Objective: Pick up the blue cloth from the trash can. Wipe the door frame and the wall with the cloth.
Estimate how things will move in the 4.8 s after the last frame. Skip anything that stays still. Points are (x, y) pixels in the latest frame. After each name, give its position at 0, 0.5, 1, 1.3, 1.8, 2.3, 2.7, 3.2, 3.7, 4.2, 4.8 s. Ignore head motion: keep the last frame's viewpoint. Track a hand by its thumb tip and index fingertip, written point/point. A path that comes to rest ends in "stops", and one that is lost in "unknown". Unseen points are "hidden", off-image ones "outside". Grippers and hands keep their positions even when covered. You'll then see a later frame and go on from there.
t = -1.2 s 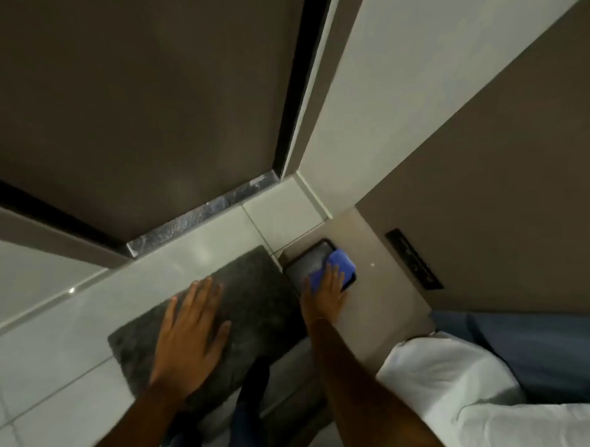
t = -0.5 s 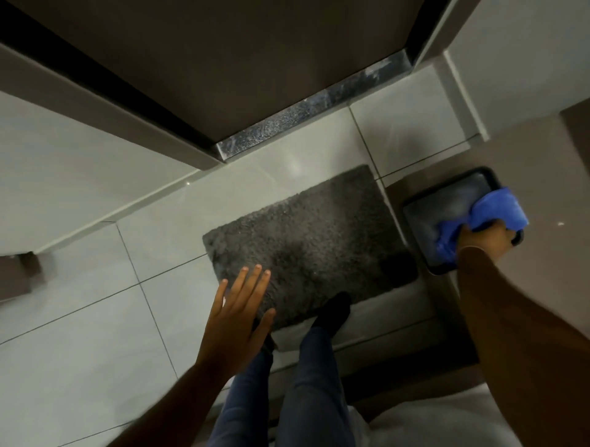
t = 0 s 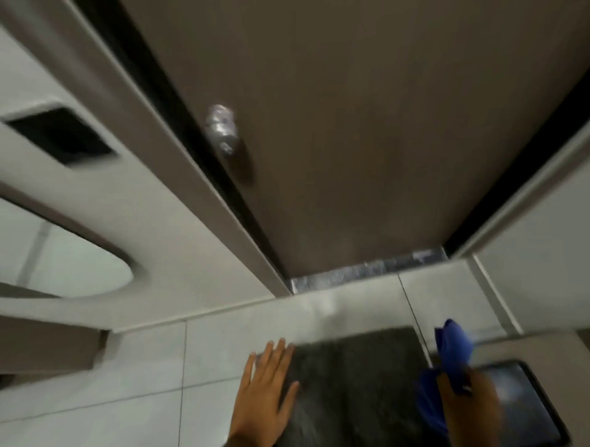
blue cloth: (446, 369) outside outside hidden hidden hidden outside (172, 187) outside hidden hidden
left hand: (296, 378)/(287, 347) outside unknown
right hand: (436, 376)/(445, 370) (4, 87)/(4, 70) outside unknown

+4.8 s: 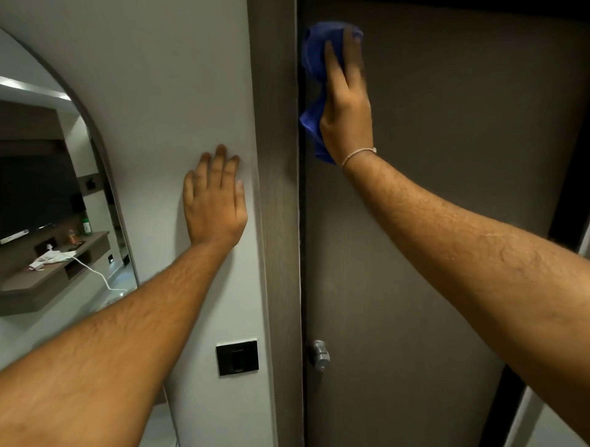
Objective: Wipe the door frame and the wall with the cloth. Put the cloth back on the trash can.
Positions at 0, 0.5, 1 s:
blue cloth: (323, 83) (456, 265) outside
left hand: (237, 181)/(226, 153) (433, 321)/(424, 278) outside
right hand: (321, 92)/(330, 54) (482, 288)/(490, 251) outside

